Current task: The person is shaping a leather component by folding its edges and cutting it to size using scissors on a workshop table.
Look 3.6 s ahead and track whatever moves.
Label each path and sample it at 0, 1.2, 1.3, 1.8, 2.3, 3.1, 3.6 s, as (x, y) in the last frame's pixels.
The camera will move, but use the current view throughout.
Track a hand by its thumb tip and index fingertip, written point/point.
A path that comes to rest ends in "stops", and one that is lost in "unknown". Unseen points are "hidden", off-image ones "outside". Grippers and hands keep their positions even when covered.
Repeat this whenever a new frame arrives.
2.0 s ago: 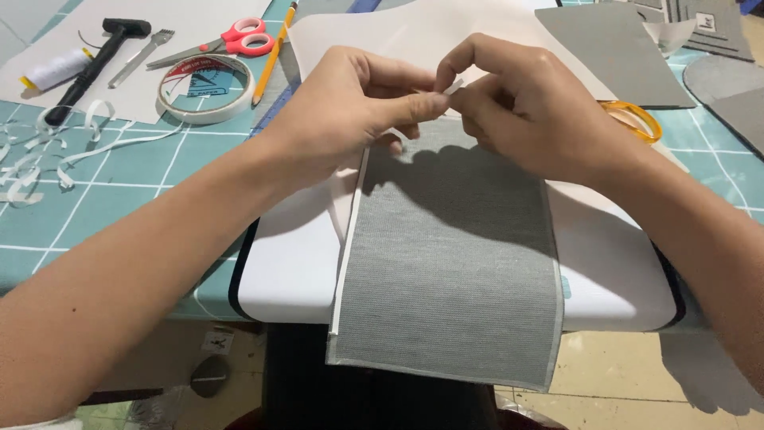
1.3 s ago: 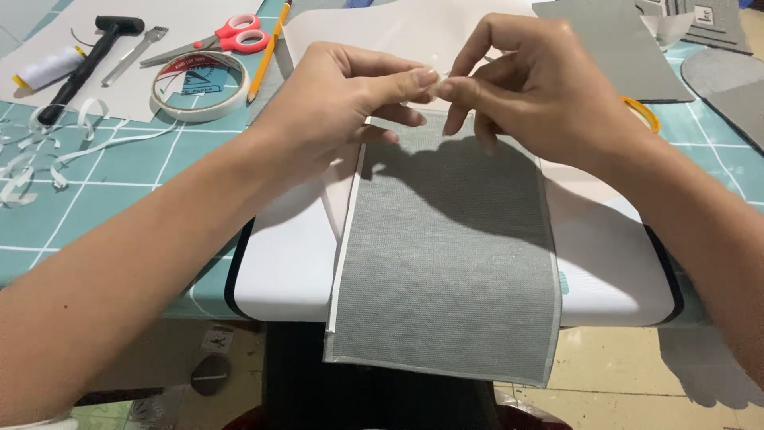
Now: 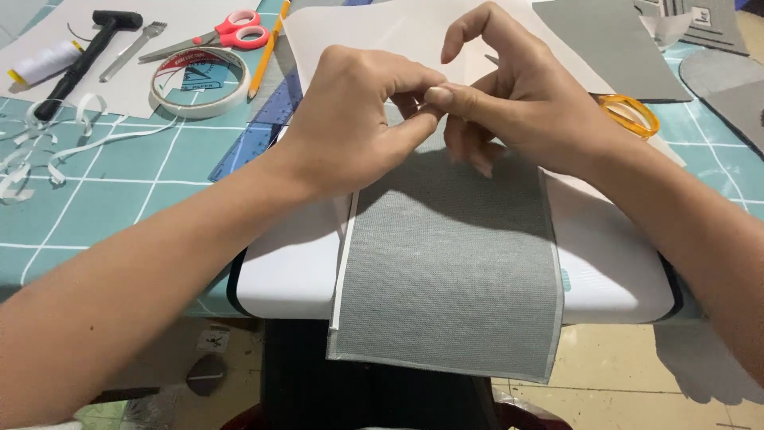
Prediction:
white tape backing strip: hidden (454, 152) (453, 152) (454, 152) (453, 153) (459, 91) (445, 91)
left hand: (432, 107)/(451, 120) (437, 153)/(436, 159) (437, 154)/(436, 159) (437, 153)/(437, 159) (436, 154)/(436, 159) (457, 95)/(456, 110) (451, 93)/(445, 105)
right hand: (433, 92)/(456, 65) (473, 104)/(500, 116) (470, 102)/(498, 114) (494, 96)/(507, 123) (602, 10)/(620, 24) (455, 82)/(462, 112) (443, 77)/(445, 100)

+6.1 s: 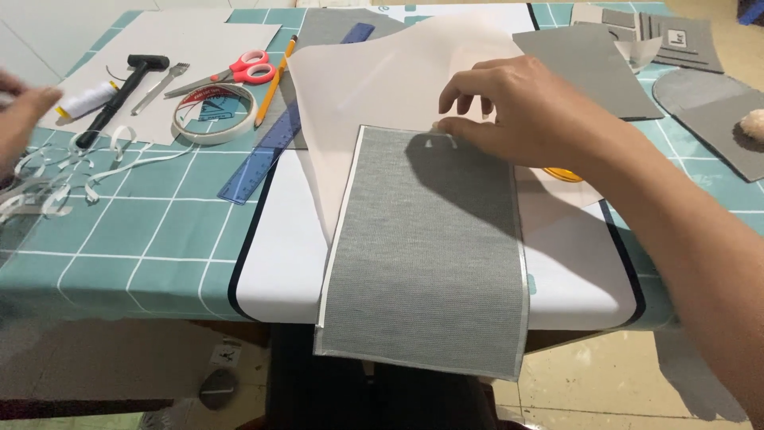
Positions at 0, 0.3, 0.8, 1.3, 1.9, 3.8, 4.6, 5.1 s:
grey rectangular leather panel: (427, 242) (427, 242) (427, 242) (427, 242) (427, 242) (427, 242) (440, 244) outside
white tape backing strip: (340, 221) (340, 221) (340, 221) (348, 216) (343, 180) hidden hidden hidden
left hand: (57, 84)/(36, 97) (275, 130)/(271, 119) (323, 309)/(335, 273) (328, 332)/(316, 336) (326, 109)/(329, 113) unknown
right hand: (443, 129)/(448, 119) (439, 154)/(438, 125) (432, 174)/(428, 111) (433, 171)/(424, 112) (407, 267)/(362, 120) (403, 255)/(371, 133) (489, 64)/(483, 43) (465, 66)/(461, 88)

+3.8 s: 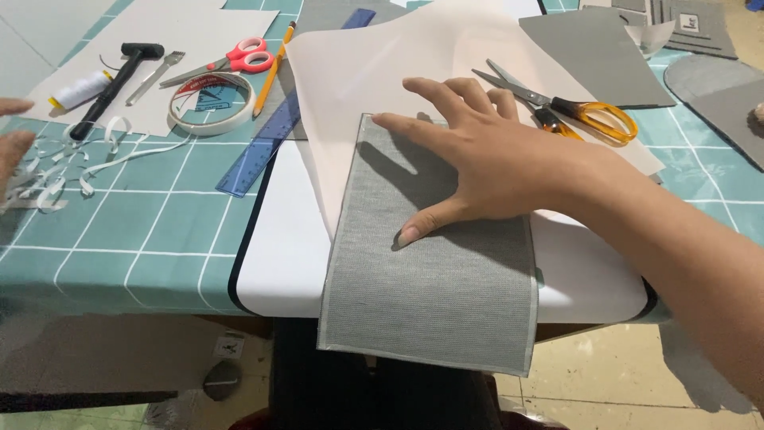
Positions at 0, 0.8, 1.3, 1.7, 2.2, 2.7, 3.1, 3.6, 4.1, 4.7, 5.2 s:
grey rectangular leather panel: (434, 233) (441, 233) outside outside outside outside (423, 184) (414, 194) (242, 93) (458, 131) (437, 210)
pale pink translucent lining sheet: (400, 90) (400, 90) (400, 90) (446, 120) (391, 203) (402, 203) (356, 65) stops
orange-handled scissors: (559, 110) (559, 110) (559, 110) (559, 110) (559, 110) (559, 110) (552, 112) (545, 115) (536, 121) (614, 129) (602, 99)
right hand: (404, 245)/(370, 120) (492, 46)/(486, 24) (468, 48)/(463, 72) (381, 169)/(392, 105) (394, 188)/(368, 151) (419, 96)/(420, 88) (541, 2)/(517, 17) (527, 112)/(498, 80) (508, 105)/(483, 100) (588, 82)/(601, 60) (598, 82)/(559, 54)

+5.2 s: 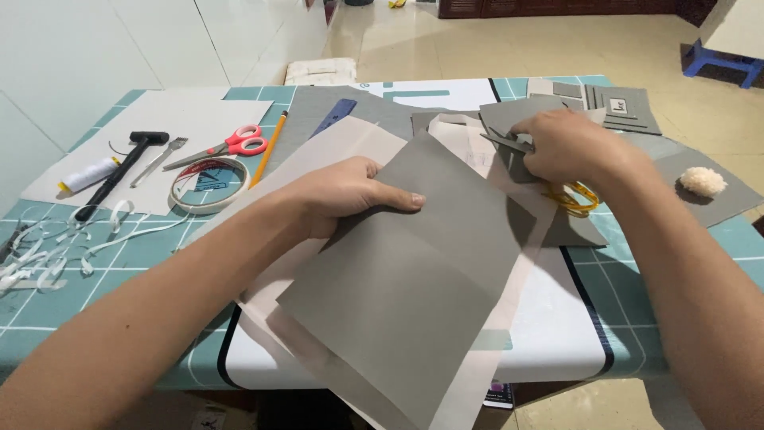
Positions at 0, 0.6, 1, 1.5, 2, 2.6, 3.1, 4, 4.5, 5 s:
grey rectangular leather panel: (412, 272) (413, 285) (409, 282) (409, 281) (402, 267) (400, 270) (400, 270) (400, 270) (400, 270) (415, 291)
pale pink translucent lining sheet: (340, 149) (340, 149) (340, 149) (340, 149) (340, 149) (340, 149) (340, 149) (340, 149) (340, 149) (299, 233)
left hand: (425, 204)/(420, 209) (427, 219)/(421, 222) (409, 195)/(392, 183) (387, 202)/(402, 175) (406, 199)/(403, 159) (502, 291)/(502, 215) (448, 220)/(426, 162) (427, 262)/(426, 197) (357, 359)/(342, 237) (315, 333)/(344, 310)
right hand: (545, 155)/(512, 132) (492, 199)/(464, 162) (487, 276)/(479, 219) (500, 265)/(503, 211) (488, 281)/(468, 227) (487, 288)/(476, 219) (481, 285)/(474, 219) (409, 283)/(428, 183) (412, 275)/(413, 194) outside/(387, 314)

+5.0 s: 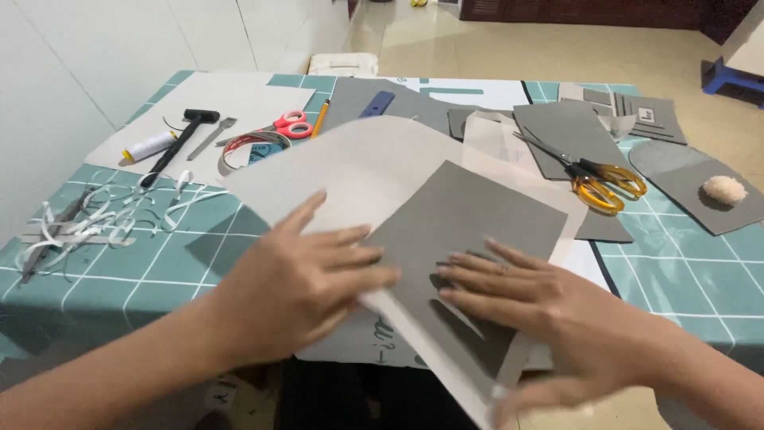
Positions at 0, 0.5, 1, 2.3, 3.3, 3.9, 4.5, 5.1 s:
grey rectangular leather panel: (466, 263) (469, 223) (459, 276) (457, 273) (456, 281) (462, 214) (457, 208) (457, 208)
pale pink translucent lining sheet: (370, 203) (391, 222) (390, 269) (397, 272) (399, 285) (411, 222) (405, 213) (405, 213)
left hand: (370, 297)/(398, 277) (472, 17)/(444, 31) (418, 202)/(441, 154) (395, 327)/(413, 194) (405, 268)/(423, 202) (450, 191)/(479, 156) (439, 159)/(454, 140) (433, 154)/(452, 128)
right hand: (507, 429)/(438, 283) (560, 155)/(541, 154) (471, 329)/(433, 267) (481, 224)/(490, 161) (465, 182)/(480, 188) (468, 157)/(455, 134) (437, 263)/(417, 196) (437, 338)/(380, 293)

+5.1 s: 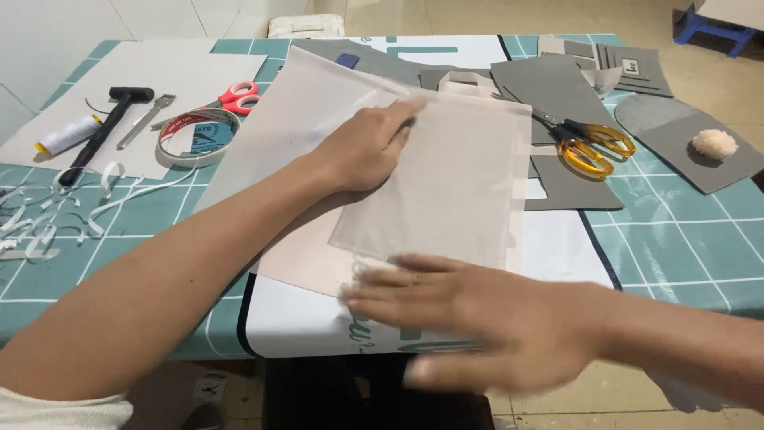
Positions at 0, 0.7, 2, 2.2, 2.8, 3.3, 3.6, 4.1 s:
grey rectangular leather panel: (436, 191) (436, 191) (436, 191) (436, 191) (436, 191) (433, 191) (436, 169) (457, 157)
pale pink translucent lining sheet: (376, 201) (376, 201) (376, 201) (376, 201) (365, 185) (369, 183) (362, 147) (395, 129)
orange-handled scissors: (566, 134) (566, 134) (566, 134) (566, 134) (561, 134) (561, 127) (567, 131) (571, 59)
left hand: (402, 126)/(422, 94) (378, 74)/(381, 52) (423, 140)/(436, 107) (441, 241)/(467, 183) (478, 312)/(515, 254) (460, 283)/(440, 277) (447, 233)/(461, 218) (448, 147)/(445, 145)
right hand: (413, 353)/(347, 296) (386, 190)/(368, 138) (378, 301)/(339, 283) (539, 129)/(522, 124) (600, 159)/(567, 131) (593, 148)/(574, 113) (590, 152)/(569, 116) (557, 83)/(559, 23)

